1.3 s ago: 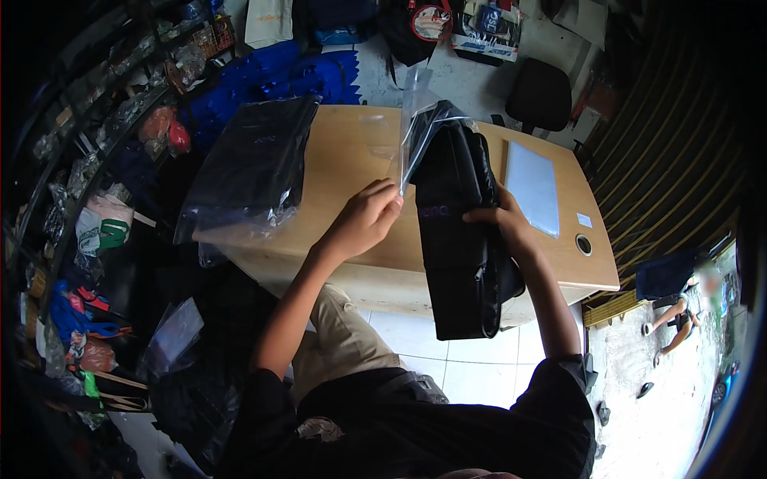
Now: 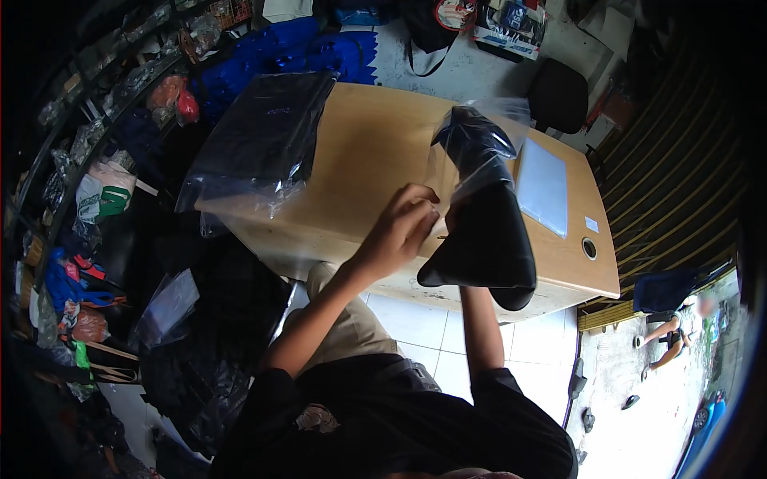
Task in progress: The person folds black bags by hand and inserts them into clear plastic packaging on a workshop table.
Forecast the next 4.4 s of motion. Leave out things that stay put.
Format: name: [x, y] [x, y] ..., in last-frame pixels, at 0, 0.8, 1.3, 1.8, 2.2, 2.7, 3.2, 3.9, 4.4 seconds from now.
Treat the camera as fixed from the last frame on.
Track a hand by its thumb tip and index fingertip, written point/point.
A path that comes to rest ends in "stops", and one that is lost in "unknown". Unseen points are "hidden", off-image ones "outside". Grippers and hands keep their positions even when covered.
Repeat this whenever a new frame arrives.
folded black bag: [482, 216] [425, 207] [433, 204] [435, 190] [433, 176] [436, 161] [430, 169] [417, 167] [417, 159]
clear plastic sleeve: [476, 156] [427, 169] [438, 176] [438, 173] [437, 165] [441, 151] [429, 165] [418, 173] [415, 168]
left hand: [431, 214]/[430, 212] [383, 252]/[382, 236] [394, 256]/[391, 226] [395, 231]/[382, 222] [391, 223]/[368, 195] [416, 187]/[422, 198] [411, 224]/[415, 244] [383, 243]/[377, 250] [361, 229]/[357, 234]
right hand: [477, 202]/[455, 196] [490, 240]/[478, 210] [483, 279]/[482, 225] [468, 237]/[451, 217] [448, 216]/[446, 204] [451, 197]/[440, 172] [443, 206]/[433, 174] [423, 215]/[422, 191] [412, 204]/[419, 180]

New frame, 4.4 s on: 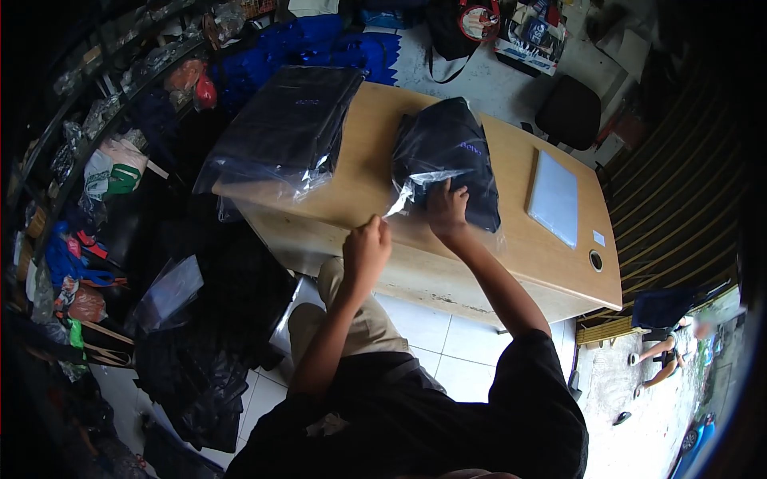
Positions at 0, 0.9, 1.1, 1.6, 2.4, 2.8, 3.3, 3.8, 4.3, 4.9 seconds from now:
folded black bag: [443, 162] [419, 186] [429, 205] [447, 234] [440, 224] [418, 208] [401, 182] [398, 184] [403, 186] [403, 201]
clear plastic sleeve: [442, 170] [419, 192] [428, 200] [442, 227] [437, 220] [419, 204] [402, 198] [400, 204] [404, 208] [397, 220]
left hand: [388, 224]/[383, 229] [402, 269]/[401, 257] [381, 206]/[379, 203] [435, 163]/[416, 142] [448, 320]/[463, 271] [388, 276]/[396, 263] [394, 289]/[402, 289] [330, 267]/[334, 262] [353, 247]/[352, 257] [348, 253]/[349, 260]
right hand: [434, 205]/[442, 182] [407, 180]/[418, 158] [414, 204]/[428, 183] [422, 275]/[417, 240] [460, 306]/[452, 278] [420, 279]/[412, 245] [407, 229]/[403, 197] [419, 341]/[412, 333] [476, 209]/[484, 209] [437, 288]/[435, 303]

